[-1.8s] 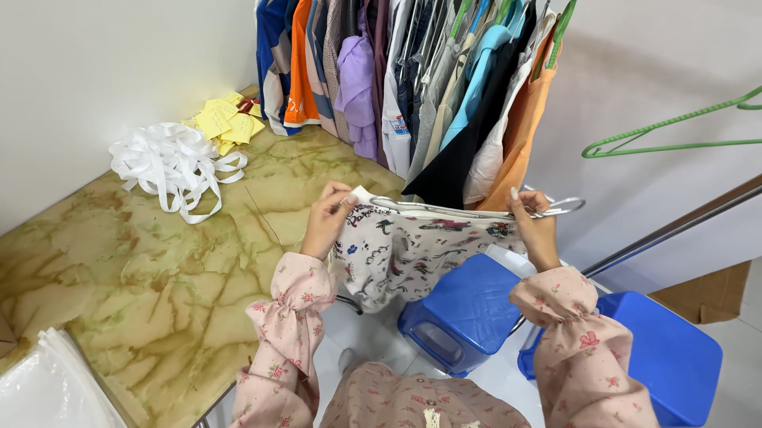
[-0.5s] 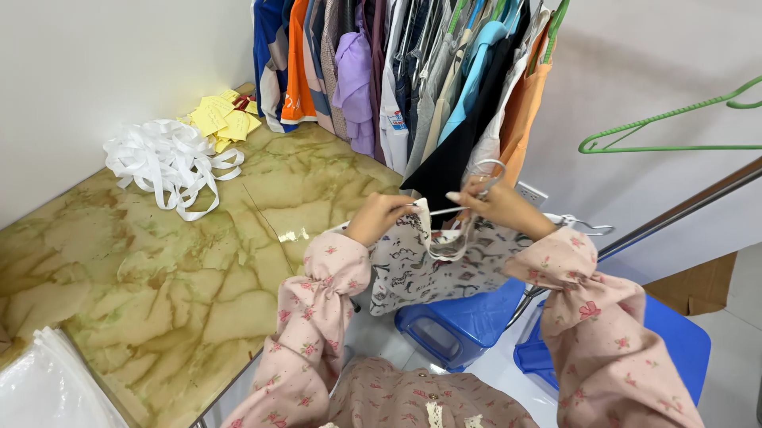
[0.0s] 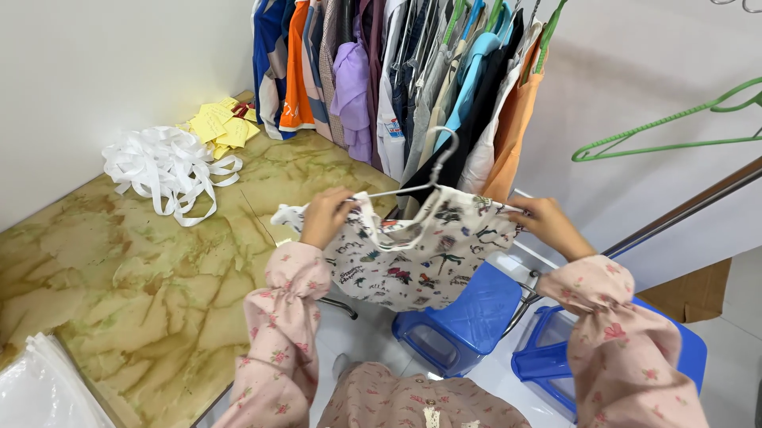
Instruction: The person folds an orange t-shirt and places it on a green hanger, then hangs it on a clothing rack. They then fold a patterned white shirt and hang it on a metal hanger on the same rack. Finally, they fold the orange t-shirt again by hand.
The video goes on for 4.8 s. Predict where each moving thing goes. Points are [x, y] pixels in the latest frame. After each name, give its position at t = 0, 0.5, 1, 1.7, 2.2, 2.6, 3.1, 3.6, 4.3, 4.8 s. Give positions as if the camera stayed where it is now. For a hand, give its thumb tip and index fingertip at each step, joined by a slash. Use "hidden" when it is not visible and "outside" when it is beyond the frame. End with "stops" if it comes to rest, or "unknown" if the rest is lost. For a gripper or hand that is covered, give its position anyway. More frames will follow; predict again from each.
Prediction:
white patterned t-shirt: [411, 252] [403, 236] [448, 254] [563, 308] [511, 292] [522, 225] [528, 181] [553, 91] [533, 117] [533, 117]
silver metal hanger: [431, 188] [396, 167] [463, 204] [561, 232] [556, 206] [564, 151] [572, 109] [589, 15] [577, 18] [577, 18]
left hand: [356, 205]/[357, 203] [324, 186]/[322, 188] [386, 202]/[387, 197] [455, 196]/[462, 206] [469, 207]/[478, 217] [505, 208]/[511, 194] [526, 160]/[526, 142] [522, 146]/[527, 140] [496, 143]/[497, 141] [349, 191]/[357, 187]
right hand: [506, 218]/[500, 207] [555, 220]/[551, 214] [524, 235]/[525, 246] [598, 288]/[591, 290] [543, 249]/[549, 247] [514, 243]/[523, 236] [530, 201]/[540, 192] [552, 108]/[562, 99] [534, 138]/[551, 130] [424, 171]/[424, 170]

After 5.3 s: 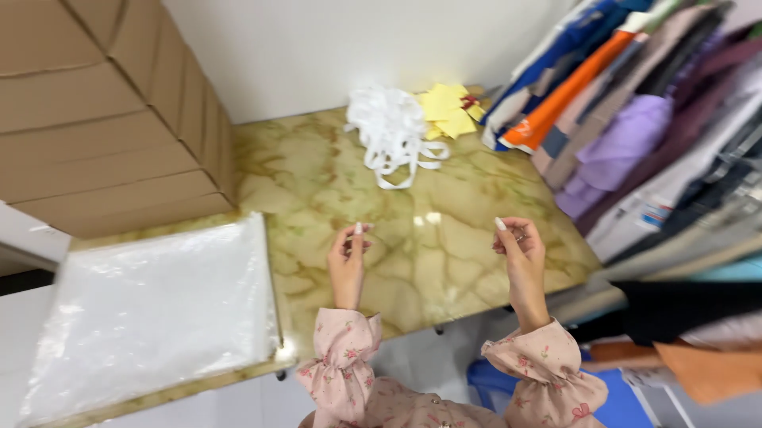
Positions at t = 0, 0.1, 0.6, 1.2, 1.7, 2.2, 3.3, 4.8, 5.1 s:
left hand: [359, 231]/[364, 226] [320, 222]/[326, 217] [204, 228]/[214, 226] [224, 270]/[218, 256] [242, 275]/[233, 261] stops
right hand: [501, 225]/[501, 222] [481, 217]/[482, 214] [400, 202]/[403, 202] [359, 234]/[364, 215] [361, 239]/[360, 223] stops

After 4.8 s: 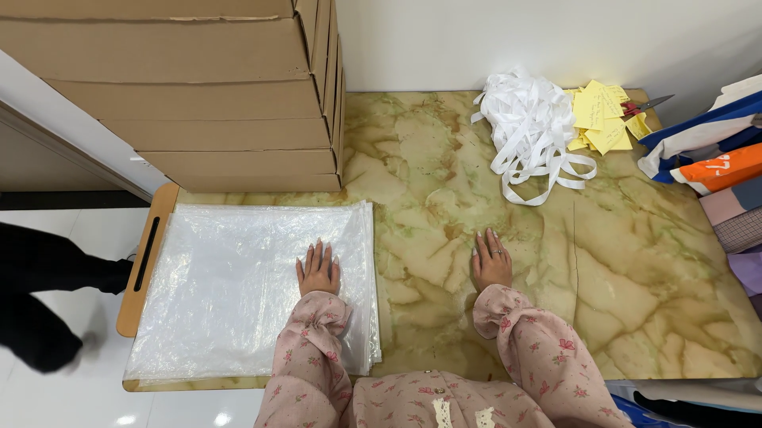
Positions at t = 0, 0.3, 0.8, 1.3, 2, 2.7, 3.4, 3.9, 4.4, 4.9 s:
left hand: [336, 263]/[331, 243] [336, 263]/[331, 243] [340, 258]/[335, 242] [421, 212]/[426, 210] [636, 329]/[644, 327] outside outside outside outside outside
right hand: [475, 252]/[476, 233] [475, 252]/[476, 233] [478, 256]/[479, 237] [592, 258]/[585, 247] outside outside outside outside outside outside

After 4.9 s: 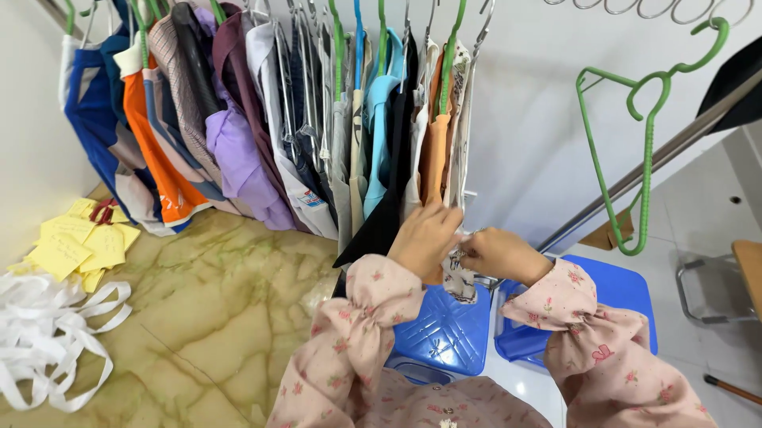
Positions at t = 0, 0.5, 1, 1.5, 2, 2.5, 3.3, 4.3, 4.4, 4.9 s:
white patterned t-shirt: [458, 214] [449, 220] [443, 267] [434, 265] [408, 277] [340, 363] outside outside outside outside
left hand: [462, 237]/[455, 224] [461, 232]/[446, 219] [445, 274]/[450, 261] [418, 285]/[426, 268] [310, 293]/[308, 279] [239, 427]/[235, 426] outside outside outside outside
right hand: [463, 261]/[471, 262] [449, 264]/[447, 261] [452, 285]/[443, 262] [466, 205]/[466, 202] [458, 229]/[449, 226] [397, 294]/[379, 288] outside outside outside outside

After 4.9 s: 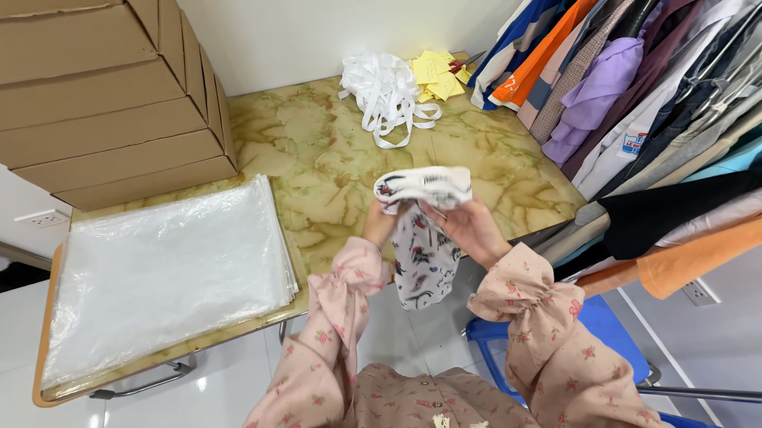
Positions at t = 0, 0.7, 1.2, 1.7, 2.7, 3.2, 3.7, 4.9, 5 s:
white patterned t-shirt: [423, 226] [430, 240] [444, 230] [447, 223] [447, 224] [466, 189] [480, 157] [452, 154] [453, 155]
left hand: [416, 201]/[408, 186] [427, 204]/[437, 200] [431, 252]/[429, 189] [413, 190]/[430, 188] [433, 205]/[437, 178] [443, 165]/[447, 175] [472, 129]/[473, 144] [428, 149]/[433, 156] [418, 143]/[430, 151]
right hand: [449, 199]/[439, 183] [445, 225]/[443, 203] [459, 209]/[466, 196] [480, 211]/[477, 215] [466, 230]/[473, 188] [489, 174]/[489, 152] [497, 150]/[497, 136] [471, 164]/[471, 143] [472, 166]/[473, 146]

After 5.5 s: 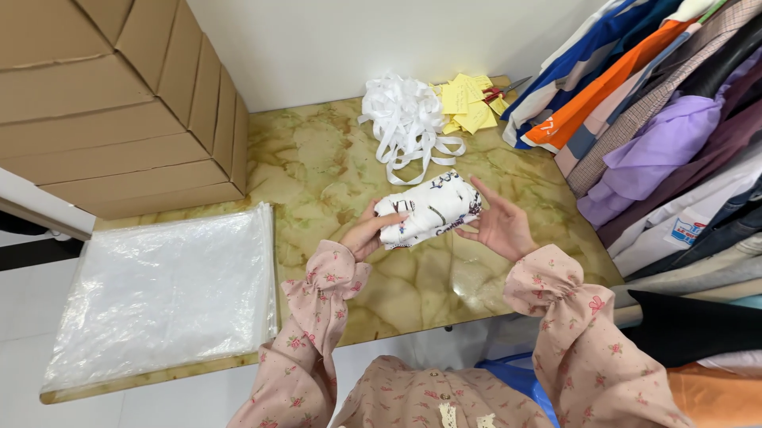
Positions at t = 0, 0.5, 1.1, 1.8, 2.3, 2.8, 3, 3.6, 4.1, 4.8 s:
white patterned t-shirt: [429, 210] [480, 207] [506, 169] [500, 152] [502, 143] stops
light orange t-shirt: [717, 392] [717, 392] [717, 392] [717, 392] [717, 392] [717, 392] [717, 392] outside outside outside
left hand: [404, 216]/[392, 202] [467, 204]/[455, 201] [487, 175]/[479, 177] [492, 186]/[491, 162] [490, 178]/[485, 163] [581, 206]/[583, 202] [665, 257]/[670, 258] outside outside outside
right hand: [490, 194]/[470, 176] [501, 211]/[505, 194] [524, 170]/[537, 161] [495, 178]/[497, 155] [522, 167]/[519, 156] [687, 230]/[686, 217] outside outside outside outside

